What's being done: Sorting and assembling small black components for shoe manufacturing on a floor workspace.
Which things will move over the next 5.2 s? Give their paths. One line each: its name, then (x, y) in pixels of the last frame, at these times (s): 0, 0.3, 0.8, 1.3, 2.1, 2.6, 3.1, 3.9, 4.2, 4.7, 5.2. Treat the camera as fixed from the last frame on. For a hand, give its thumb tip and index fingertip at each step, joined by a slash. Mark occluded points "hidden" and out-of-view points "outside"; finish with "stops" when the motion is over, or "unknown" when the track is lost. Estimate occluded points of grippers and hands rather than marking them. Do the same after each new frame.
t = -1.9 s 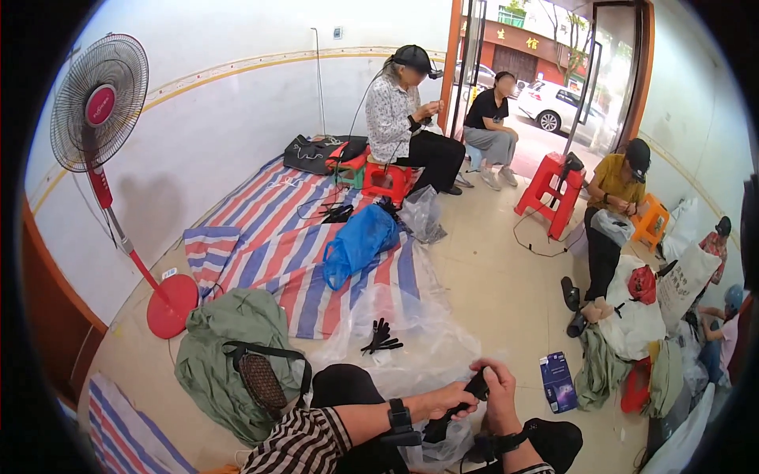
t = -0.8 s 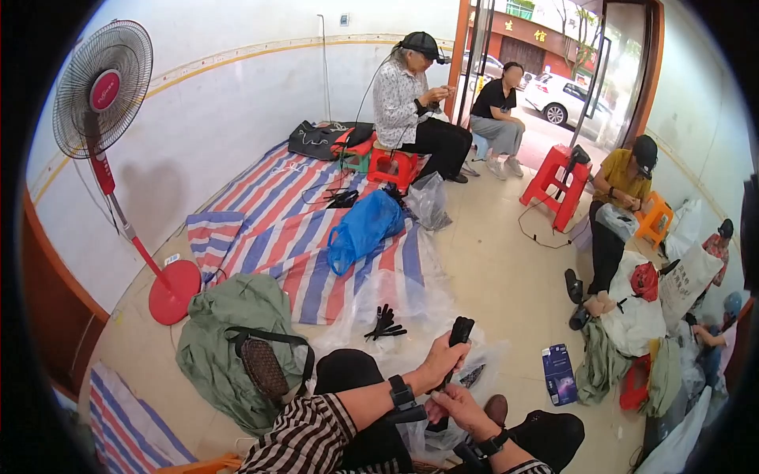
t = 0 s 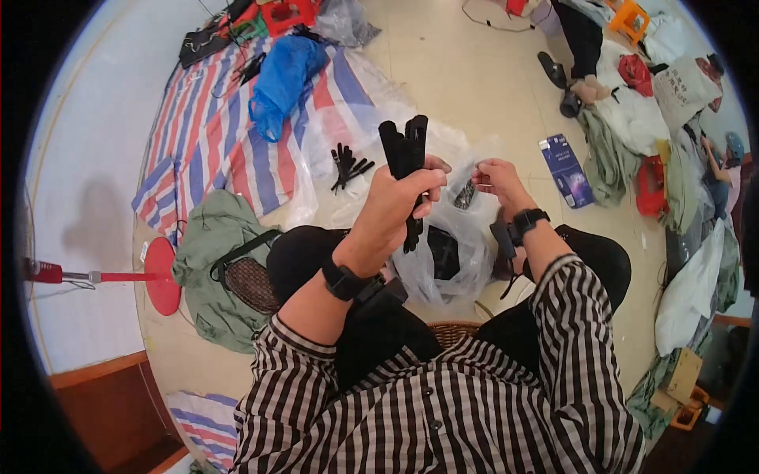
bundle of black straps: (407, 172) (412, 196) (401, 183) (405, 181) (407, 181) (443, 171) (473, 221) (437, 189) (441, 188) (445, 190) (437, 186)
small metal buckle: hidden hidden hidden (468, 210) (488, 169) (463, 173) (467, 183) (476, 201) (475, 196) stops
left hand: (439, 174)/(444, 172) (446, 203)/(453, 204) (441, 200)/(444, 199) (446, 196)/(451, 197) (437, 181)/(440, 179) (472, 187)/(463, 178) (483, 222)/(484, 203) (464, 187)/(464, 195) (467, 189)/(469, 191) (466, 188)/(469, 201) (466, 197)/(466, 193)
right hand: (477, 165)/(474, 168) (460, 208)/(458, 205) (452, 219)/(460, 215) (466, 207)/(465, 208) (491, 151)/(489, 159) (476, 168)/(469, 172) (476, 181)/(474, 190) (496, 194)/(485, 203) (488, 193)/(481, 193) (485, 192)/(483, 195) (474, 212)/(473, 197)

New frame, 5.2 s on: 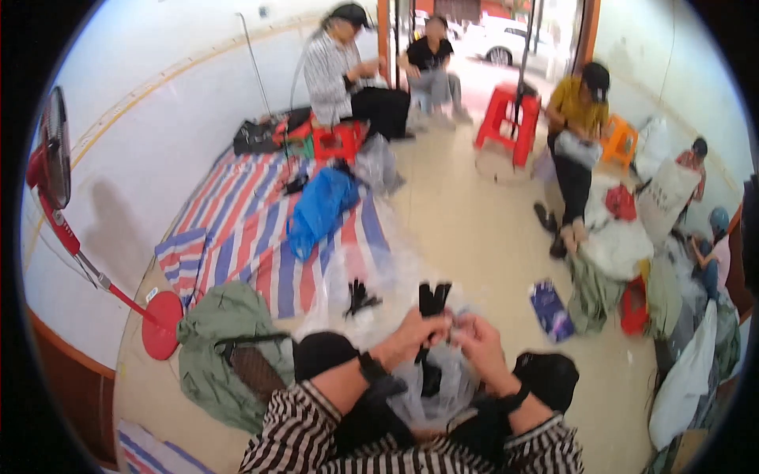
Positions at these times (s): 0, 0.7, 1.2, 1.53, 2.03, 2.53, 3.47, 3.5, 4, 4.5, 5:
bundle of black straps: (431, 313) (427, 311) (431, 314) (432, 322) (436, 316) (436, 315) (443, 324) (445, 325) (447, 337) (438, 318) (435, 322)
small metal buckle: (455, 322) (458, 322) (457, 319) (458, 323) (463, 316) (480, 311) (473, 305) (475, 304) (478, 310) (485, 299) (488, 307)
left hand: (451, 322)/(451, 320) (450, 319)/(452, 314) (451, 317)/(452, 321) (451, 320)/(450, 326) (449, 316)/(453, 321) (446, 310)/(454, 311) (457, 325)/(461, 331) (458, 327)/(462, 332) (464, 335)/(462, 342) (449, 325)/(449, 331) (455, 328)/(450, 327)
right hand: (456, 334)/(456, 323) (459, 332)/(459, 316) (458, 331)/(458, 313) (457, 329)/(463, 316) (467, 322)/(468, 313) (485, 315)/(479, 306) (484, 306)/(480, 299) (485, 306)/(481, 300) (483, 311)/(479, 306) (489, 303)/(484, 297) (494, 312)/(487, 303)

